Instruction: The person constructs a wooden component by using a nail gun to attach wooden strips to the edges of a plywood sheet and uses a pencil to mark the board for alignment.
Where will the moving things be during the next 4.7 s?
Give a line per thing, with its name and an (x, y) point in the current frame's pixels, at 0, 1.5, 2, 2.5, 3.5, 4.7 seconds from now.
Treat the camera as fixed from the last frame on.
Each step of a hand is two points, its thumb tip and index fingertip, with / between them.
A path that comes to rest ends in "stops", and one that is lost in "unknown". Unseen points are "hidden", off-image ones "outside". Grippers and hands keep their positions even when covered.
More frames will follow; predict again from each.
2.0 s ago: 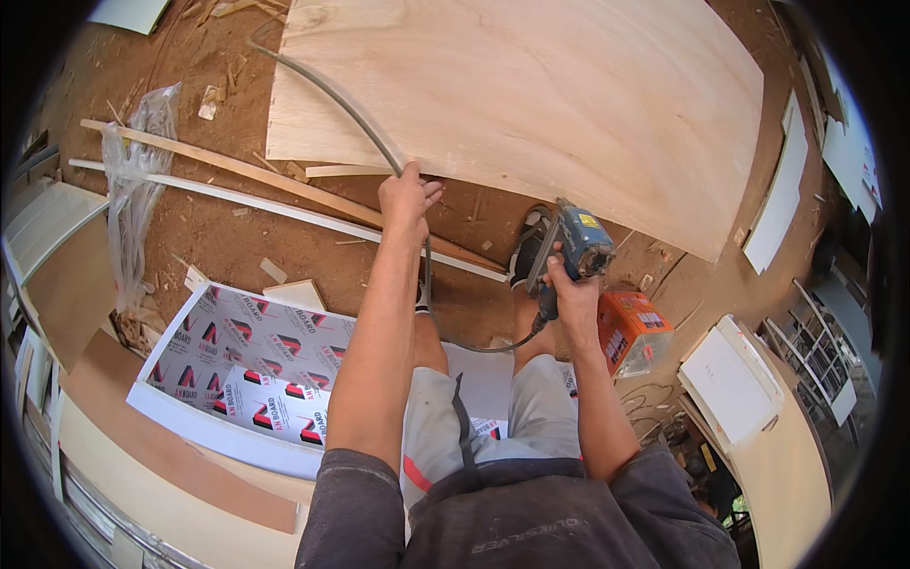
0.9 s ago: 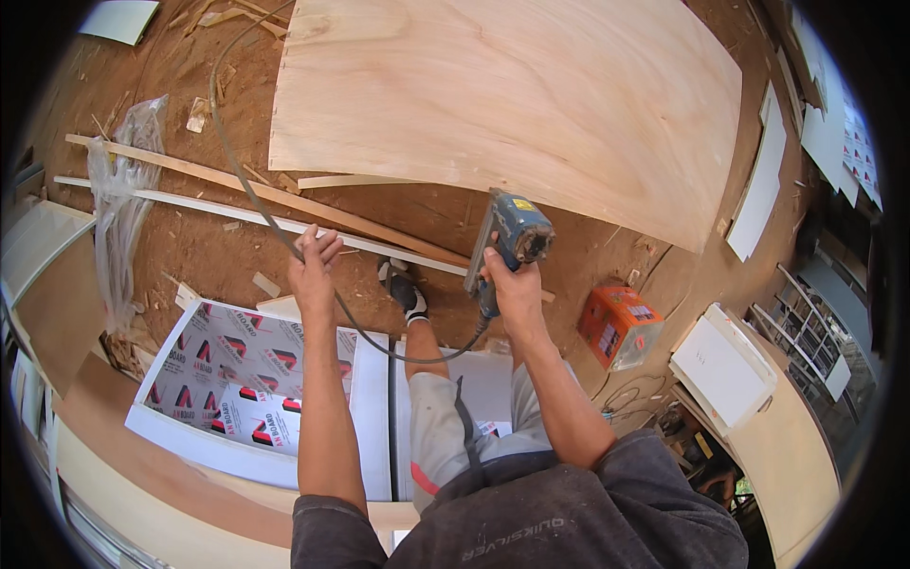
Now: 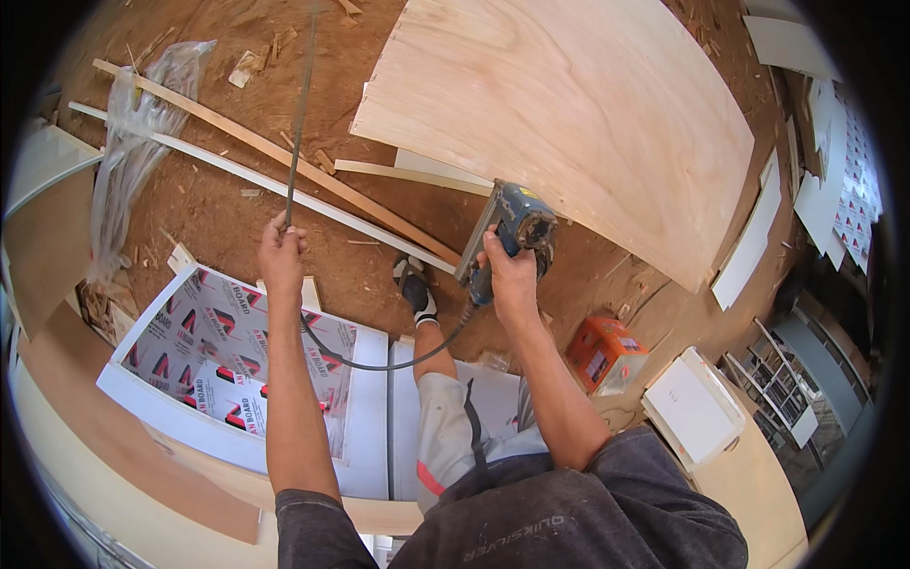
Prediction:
blue pneumatic nail gun: (508, 235) (403, 195) (378, 185) (376, 176) (691, 138) (679, 151)
grey air hose: (290, 199) (262, 203) (253, 200) (244, 200) (466, 226) (599, 195)
left hand: (292, 226)/(290, 211) (250, 234)/(247, 211) (238, 235)/(236, 211) (224, 241)/(220, 217) (515, 247)/(480, 267) (660, 252)/(639, 232)
right hand: (489, 233)/(490, 230) (388, 194)/(397, 190) (363, 185)/(375, 185) (353, 179)/(368, 181) (689, 131)/(672, 126) (630, 431)/(624, 427)

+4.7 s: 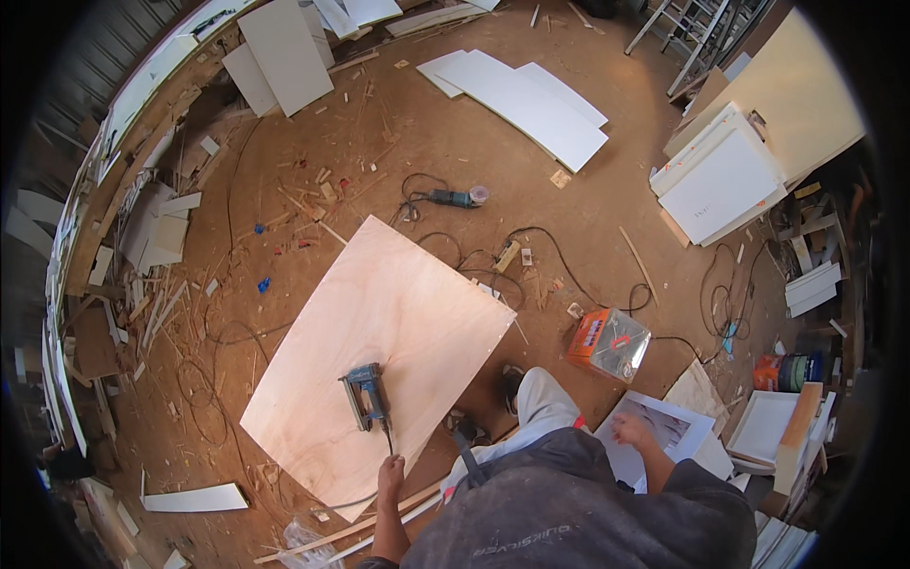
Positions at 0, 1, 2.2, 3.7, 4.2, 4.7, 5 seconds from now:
grey air hose: (387, 462) (381, 489) stops
left hand: (407, 454)/(404, 451) (532, 252)/(523, 261) (456, 101)/(457, 113) (272, 117)/(279, 116) (217, 140)/(222, 141) (195, 161)/(201, 165) (214, 119)/(223, 119)
right hand: (618, 425)/(618, 423) (685, 244)/(682, 246) (576, 71)/(574, 73) (247, 30)/(242, 40) (157, 83)/(156, 87) (142, 118)/(141, 115) (145, 122)/(146, 121)

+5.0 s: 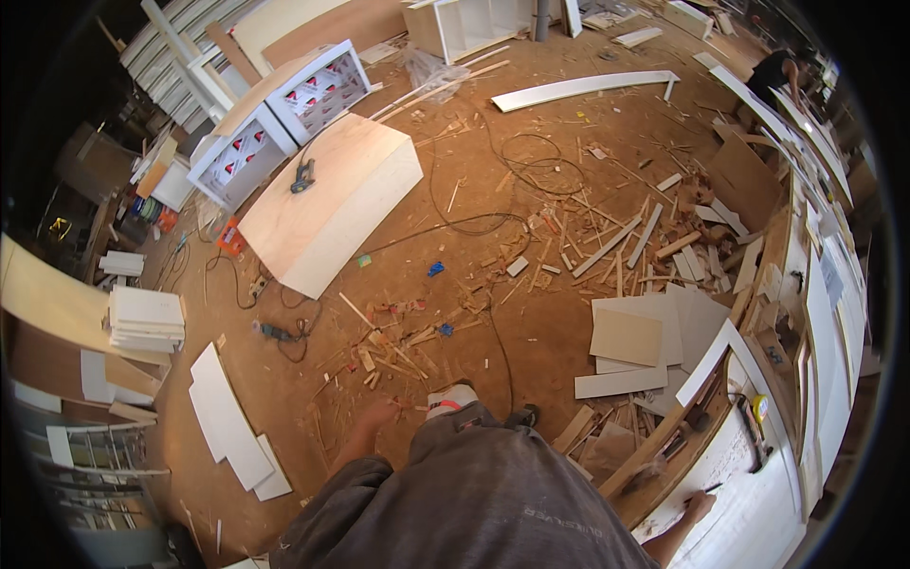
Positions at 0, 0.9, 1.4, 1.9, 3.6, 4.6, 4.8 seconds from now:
blue pneumatic nail gun: (303, 176) (303, 176) (303, 176) (303, 176) (303, 176) (336, 161) (329, 156)
grey air hose: (324, 125) (324, 125) (324, 125) (324, 125) (324, 125) (365, 115) (360, 114)
black pencil: (707, 491) (516, 163) (353, 133) (337, 155) (312, 164) (327, 143) (317, 140)
left hand: (401, 404)/(397, 407) (362, 322)/(366, 329) (333, 348)/(340, 353) (386, 267)/(387, 275) (368, 263)/(372, 271) (268, 185)/(268, 191) (273, 186)/(275, 193)
right hand: (701, 493)/(703, 496) (515, 169)/(518, 159) (356, 136)/(354, 142) (336, 166)/(340, 170) (315, 168)/(310, 168) (330, 148)/(326, 146) (318, 145)/(316, 144)

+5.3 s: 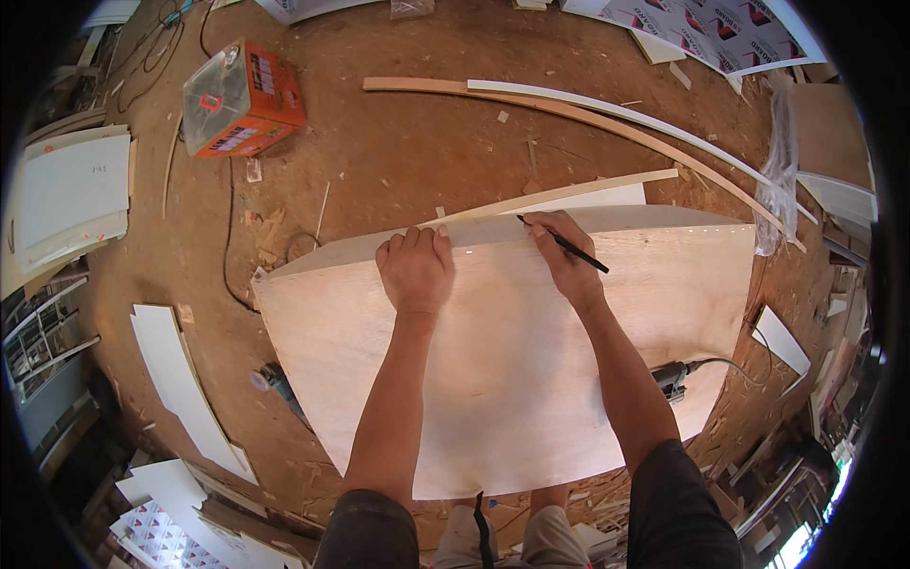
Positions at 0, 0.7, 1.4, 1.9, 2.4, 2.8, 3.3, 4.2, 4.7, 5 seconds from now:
black pencil: (564, 243) (549, 252) (553, 247) (577, 455) (597, 512) outside outside (590, 506) (590, 506) (597, 550)
white wooden strip: (635, 512) (635, 512) (635, 512) (635, 512) (635, 512) (635, 512) (635, 512) (635, 512) (627, 511) (642, 538)
left hand: (437, 229)/(432, 245) (436, 228)/(433, 245) (434, 226)/(429, 241) (428, 216)/(409, 219) (437, 421)/(411, 387) (534, 514)/(529, 490) (521, 525)/(507, 511) (547, 542)/(536, 538) (521, 537)/(509, 532) (550, 540)/(544, 535)
right hand: (535, 227)/(532, 217) (517, 248)/(519, 247) (519, 244)/(519, 239) (563, 445)/(560, 431) (595, 510)/(596, 501) (550, 568)/(550, 565) outside (593, 504)/(591, 506) (593, 506)/(591, 509) (605, 543)/(603, 538)

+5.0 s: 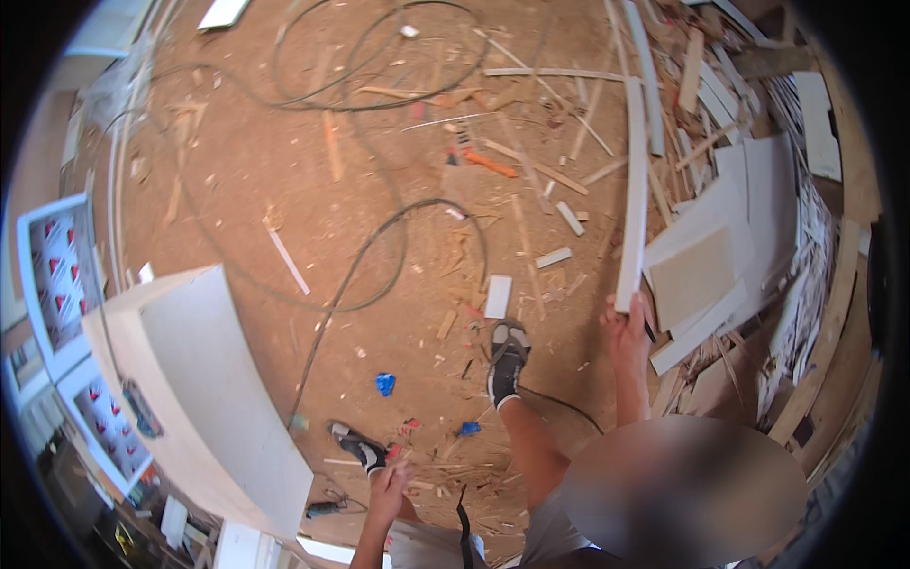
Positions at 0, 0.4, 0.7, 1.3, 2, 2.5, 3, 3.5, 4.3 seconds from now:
black pencil: (647, 327) (391, 550) (276, 538) (240, 488) (258, 476) (265, 481) stops
white wooden strip: (636, 192) (181, 473) (192, 531) (174, 480) (180, 471) stops
left hand: (400, 470)/(404, 464) (265, 500)/(266, 483) (206, 498)/(212, 490) (192, 454)/(193, 457) (194, 448)/(186, 449) stops
right hand: (636, 296)/(623, 293) (353, 533)/(356, 524) (264, 534)/(272, 535) (234, 487)/(238, 484) (249, 476)/(253, 468) (255, 476)/(259, 471) stops

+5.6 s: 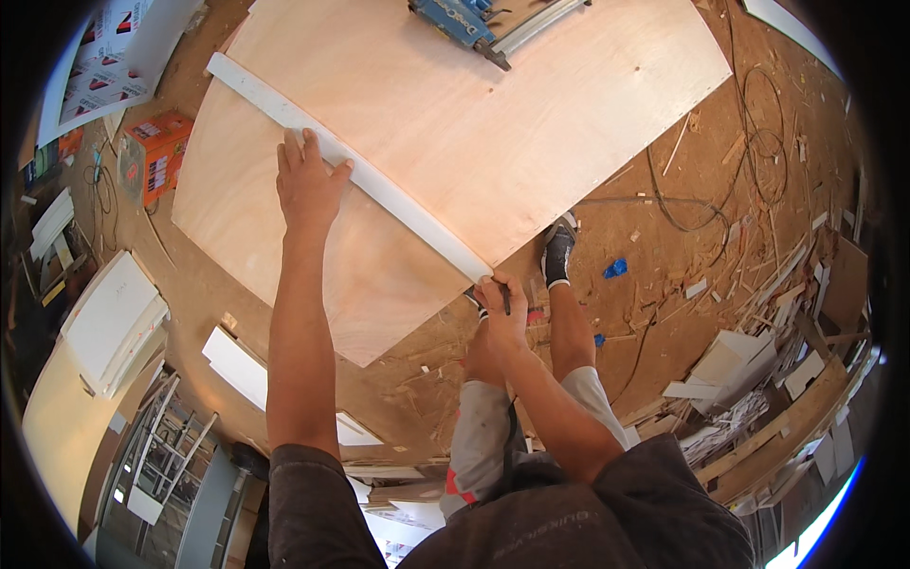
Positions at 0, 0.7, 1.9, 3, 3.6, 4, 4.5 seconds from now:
blue pneumatic nail gun: (483, 20) (483, 20) (483, 20) (491, 16) (222, 33) (220, 33) (233, 49)
black pencil: (505, 297) (281, 45) (498, 251) (397, 149) stops
white wooden strip: (350, 164) (318, 131) (334, 147) (262, 252) stops
left hand: (347, 162)/(306, 128) (359, 163)/(317, 131) (356, 159)/(311, 138) (363, 144)/(327, 143) stops
right hand: (489, 280)/(490, 275) (252, 62)/(259, 51) (476, 264)/(499, 268) (513, 10)/outside (236, 27)/(224, 23) (232, 28)/(230, 17) (251, 42)/(245, 30)

